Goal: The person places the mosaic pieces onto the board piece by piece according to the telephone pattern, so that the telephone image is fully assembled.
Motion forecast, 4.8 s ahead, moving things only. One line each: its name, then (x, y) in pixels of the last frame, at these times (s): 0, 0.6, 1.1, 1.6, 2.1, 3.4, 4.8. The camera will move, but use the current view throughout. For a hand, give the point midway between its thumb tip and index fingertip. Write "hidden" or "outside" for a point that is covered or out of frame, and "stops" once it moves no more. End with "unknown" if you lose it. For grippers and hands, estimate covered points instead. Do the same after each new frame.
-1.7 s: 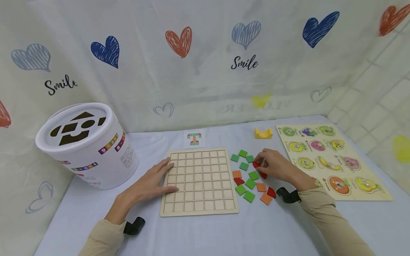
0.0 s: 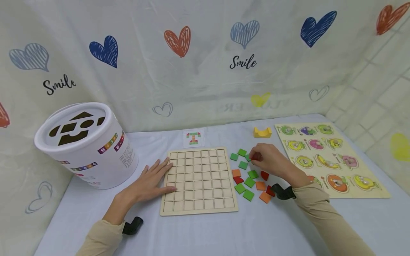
red quarter-circle tile: (255, 157) (233, 162) (227, 160) (216, 156) (213, 158) stops
right hand: (256, 162) (237, 164) (231, 163) (220, 157) (218, 158) (216, 158) (221, 156)

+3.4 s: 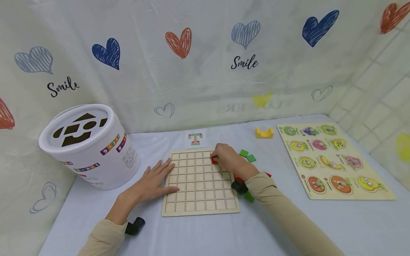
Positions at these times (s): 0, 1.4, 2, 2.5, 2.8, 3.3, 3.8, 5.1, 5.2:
right hand: (217, 159) (223, 157) (217, 160) (217, 162) (223, 160) (251, 159) (247, 167) stops

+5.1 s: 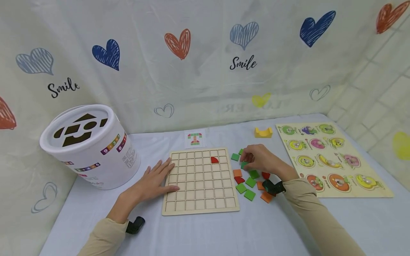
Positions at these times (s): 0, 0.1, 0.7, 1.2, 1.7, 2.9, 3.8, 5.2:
green square tile: (243, 164) (243, 164) (220, 157) (208, 157) (206, 160) stops
right hand: (248, 166) (248, 165) (225, 159) (212, 157) (210, 159) (209, 158) (209, 160) (256, 160)

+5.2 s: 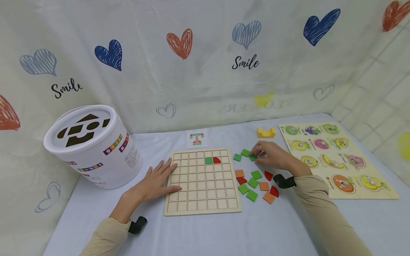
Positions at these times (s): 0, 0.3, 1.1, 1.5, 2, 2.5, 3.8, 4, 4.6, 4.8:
green square tile: (253, 157) (253, 158) (254, 160) (255, 160) (253, 159) (224, 157) (200, 161) stops
right hand: (258, 160) (257, 160) (259, 163) (260, 163) (259, 160) (230, 159) (204, 161) stops

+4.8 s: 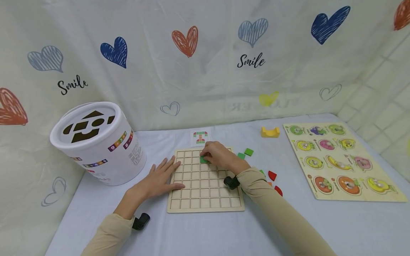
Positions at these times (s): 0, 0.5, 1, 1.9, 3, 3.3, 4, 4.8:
green square tile: (242, 156) (242, 156) (242, 156) (242, 156) (240, 157) (239, 157) (241, 158) (223, 156)
right hand: (207, 159) (207, 158) (208, 160) (247, 167) (244, 159) (243, 159) (246, 160) (227, 159)

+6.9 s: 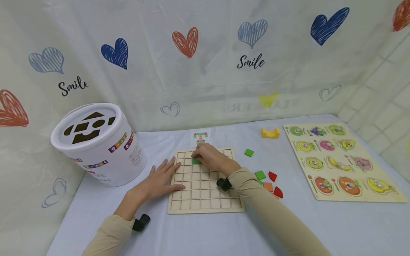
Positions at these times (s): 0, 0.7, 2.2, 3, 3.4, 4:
red quarter-circle tile: (273, 176) (273, 176) (272, 175) (274, 175) (277, 175) (261, 168)
right hand: (199, 159) (199, 161) (273, 180) (276, 180) (280, 180) (265, 171)

